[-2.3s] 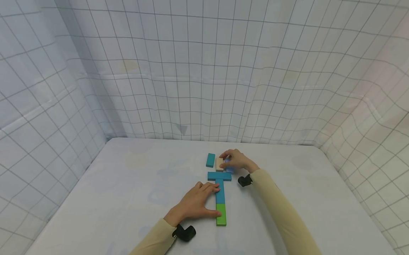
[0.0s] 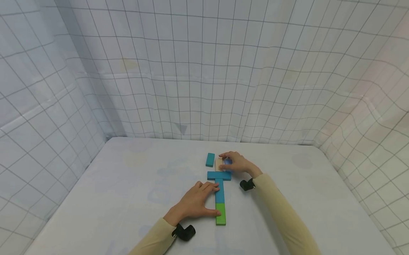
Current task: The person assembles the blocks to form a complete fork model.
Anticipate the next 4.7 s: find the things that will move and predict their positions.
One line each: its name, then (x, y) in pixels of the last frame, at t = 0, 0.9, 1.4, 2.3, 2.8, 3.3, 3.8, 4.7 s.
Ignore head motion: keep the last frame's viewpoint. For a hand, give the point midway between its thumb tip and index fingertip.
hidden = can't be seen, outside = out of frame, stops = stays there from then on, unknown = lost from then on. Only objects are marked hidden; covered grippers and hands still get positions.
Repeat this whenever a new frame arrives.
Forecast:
left hand: (214, 201) (214, 200) (214, 200) (214, 200) (214, 199) (214, 199) (214, 198) (209, 184)
right hand: (213, 162) (214, 176) stops

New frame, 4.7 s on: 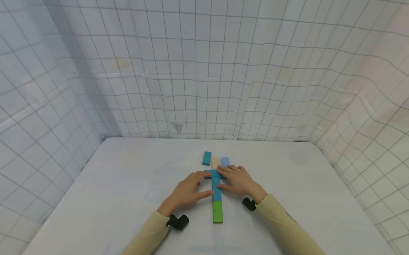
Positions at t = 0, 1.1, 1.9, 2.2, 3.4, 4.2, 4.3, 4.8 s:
left hand: (206, 183) (196, 151) (200, 153) (200, 156) (200, 160) stops

